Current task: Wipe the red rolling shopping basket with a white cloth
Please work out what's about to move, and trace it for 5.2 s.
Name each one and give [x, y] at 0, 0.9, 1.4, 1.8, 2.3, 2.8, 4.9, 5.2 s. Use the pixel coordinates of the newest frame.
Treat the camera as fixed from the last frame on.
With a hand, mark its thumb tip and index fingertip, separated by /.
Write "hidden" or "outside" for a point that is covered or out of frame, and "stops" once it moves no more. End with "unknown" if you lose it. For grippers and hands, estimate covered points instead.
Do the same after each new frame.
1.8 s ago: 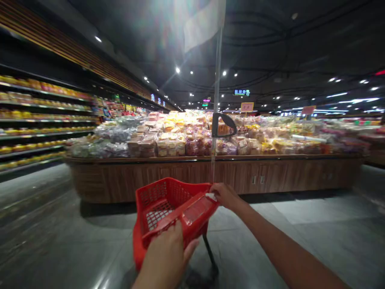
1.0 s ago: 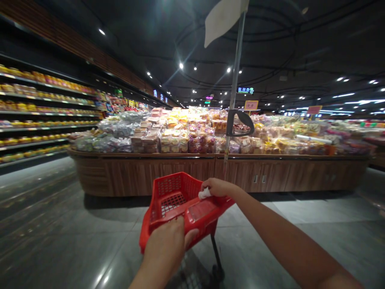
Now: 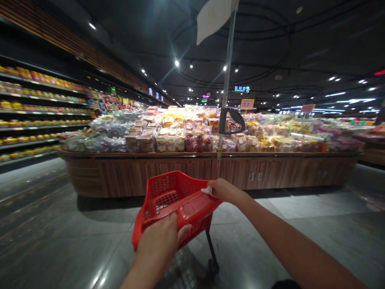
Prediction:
red rolling shopping basket: [176, 206] [178, 208] [176, 207] [179, 207] [181, 202] [185, 204] [171, 208] [170, 210]
white cloth: [207, 190] [215, 202] [219, 197] [219, 182] [215, 190] [197, 201] [197, 226] [200, 205]
left hand: [186, 224]/[176, 221] [185, 226]/[176, 226] [182, 224]/[172, 222] [174, 222]/[163, 221] [189, 221]/[180, 197] [195, 215]/[184, 198] [186, 221]/[182, 231] [177, 225]/[174, 237]
right hand: [212, 190]/[212, 194] [223, 204]/[218, 201] [221, 199]/[217, 192] [223, 182]/[219, 183] [219, 189]/[215, 191] [203, 202]/[199, 207] [199, 222]/[196, 225] [204, 212]/[199, 208]

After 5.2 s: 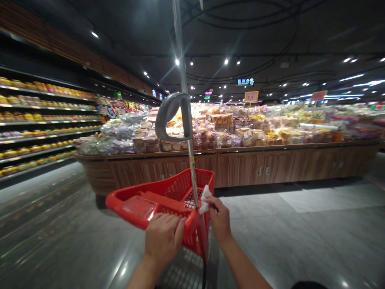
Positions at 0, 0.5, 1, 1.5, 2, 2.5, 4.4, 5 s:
red rolling shopping basket: [176, 206] [174, 210] [180, 212] [191, 210] [195, 212] [201, 212] [207, 207] [207, 217]
white cloth: [205, 200] [202, 206] [203, 211] [197, 213] [194, 199] [176, 204] [177, 190] [180, 210]
left hand: [183, 219]/[181, 230] [175, 229]/[174, 242] [170, 232]/[168, 246] [165, 220]/[169, 223] [180, 229]/[171, 232] [173, 231]/[162, 233] [171, 236]/[161, 236] [171, 235]/[160, 235]
right hand: [210, 206]/[205, 203] [207, 213]/[199, 210] [208, 216]/[202, 215] [200, 210]/[198, 211] [202, 204]/[196, 203] [183, 208]/[179, 211] [182, 193]/[180, 195] [186, 209]/[178, 212]

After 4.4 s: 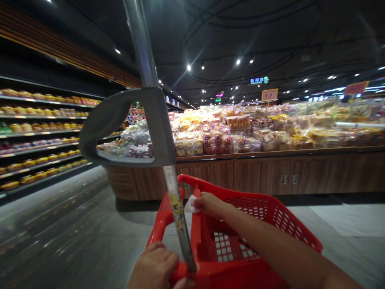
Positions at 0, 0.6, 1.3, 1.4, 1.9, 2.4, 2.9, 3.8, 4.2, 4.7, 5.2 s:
red rolling shopping basket: [232, 237] [233, 254] [235, 259] [233, 256] [234, 253] [240, 257] [247, 258] [241, 253] [245, 263] stops
white cloth: [192, 205] [196, 234] [196, 223] [195, 210] [194, 214] [230, 266] outside outside outside outside outside
left hand: [187, 275]/[174, 274] [188, 274]/[173, 273] [190, 279]/[173, 276] [188, 279]/[173, 279] [187, 280]/[173, 280] [177, 272]/[176, 248] outside outside outside outside outside
right hand: [198, 209]/[195, 212] [204, 233]/[195, 237] [201, 223]/[194, 227] [200, 212]/[196, 214] [202, 218]/[198, 221] [242, 268]/[242, 269] [247, 279]/[252, 287] [230, 241]/[233, 246] outside/[245, 273] outside outside

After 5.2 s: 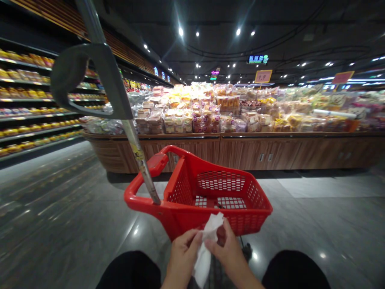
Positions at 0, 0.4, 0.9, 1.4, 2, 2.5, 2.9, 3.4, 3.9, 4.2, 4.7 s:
white cloth: [208, 243] [206, 240] [214, 236] [220, 244] [210, 248] [240, 201] [220, 212] [195, 207] [193, 207] [193, 207] [196, 207]
left hand: [203, 234]/[205, 239] [196, 228]/[197, 233] [212, 251]/[204, 228] [188, 232]/[190, 228] [204, 244]/[211, 240] [169, 218]/[164, 203] [162, 201]/[158, 199] [164, 199]/[159, 198] stops
right hand: [207, 241]/[212, 221] [220, 232]/[214, 226] [220, 232]/[213, 230] [244, 217]/[233, 217] [219, 247]/[217, 235] [237, 204]/[232, 194] [230, 228]/[215, 207] [202, 220]/[187, 204] [202, 218]/[189, 201] [203, 217]/[189, 203] [203, 213]/[191, 204]

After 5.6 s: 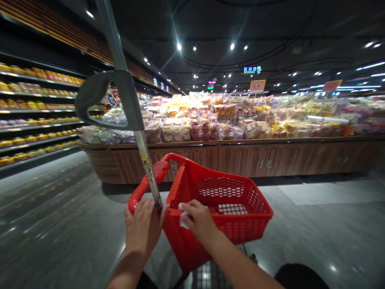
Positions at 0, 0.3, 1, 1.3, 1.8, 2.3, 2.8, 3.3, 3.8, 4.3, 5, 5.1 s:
white cloth: [185, 218] [205, 217] [217, 215] [205, 215] [204, 212] [229, 212] [235, 215] [230, 211] [250, 211] [255, 214] [251, 220] [230, 220]
left hand: [164, 206]/[160, 206] [163, 206]/[160, 205] [163, 204]/[159, 203] [165, 203]/[158, 203] [166, 202]/[159, 202] [163, 203]/[158, 202] [163, 201]/[157, 200] [202, 210]/[199, 205] [206, 208]/[197, 213] [203, 209]/[191, 212] [201, 208]/[187, 211] [200, 207]/[187, 211]
right hand: [184, 216]/[179, 207] [203, 214]/[196, 213] [220, 215]/[212, 213] [208, 216]/[200, 212] [206, 214]/[201, 211] [230, 211]/[226, 214] [236, 216]/[229, 211] [230, 220]/[222, 209] [251, 217]/[244, 207] [257, 220]/[250, 210] [251, 221]/[243, 213] [236, 221]/[228, 211]

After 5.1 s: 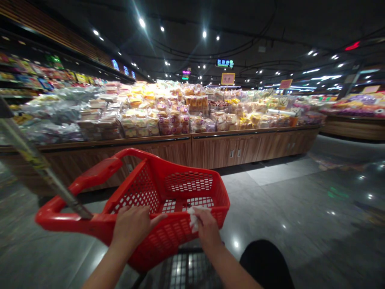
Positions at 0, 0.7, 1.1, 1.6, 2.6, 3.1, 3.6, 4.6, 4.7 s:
red rolling shopping basket: [162, 206] [161, 205] [157, 205] [150, 209] [145, 209] stops
white cloth: [195, 218] [195, 218] [233, 206] [211, 229] [203, 225] [202, 218] [200, 228] [198, 230] [194, 246]
left hand: [161, 212]/[146, 218] [157, 212]/[145, 217] [150, 213]/[139, 212] [205, 220]/[196, 225] [194, 241]/[182, 239] [188, 251]/[174, 245] [185, 254]/[171, 248] stops
right hand: [200, 217]/[193, 209] [200, 219]/[192, 209] [236, 209]/[229, 202] [215, 224]/[209, 221] [209, 224]/[202, 223] [207, 217]/[202, 215] [206, 225]/[199, 224] [202, 229]/[197, 228] [197, 242]/[191, 242]

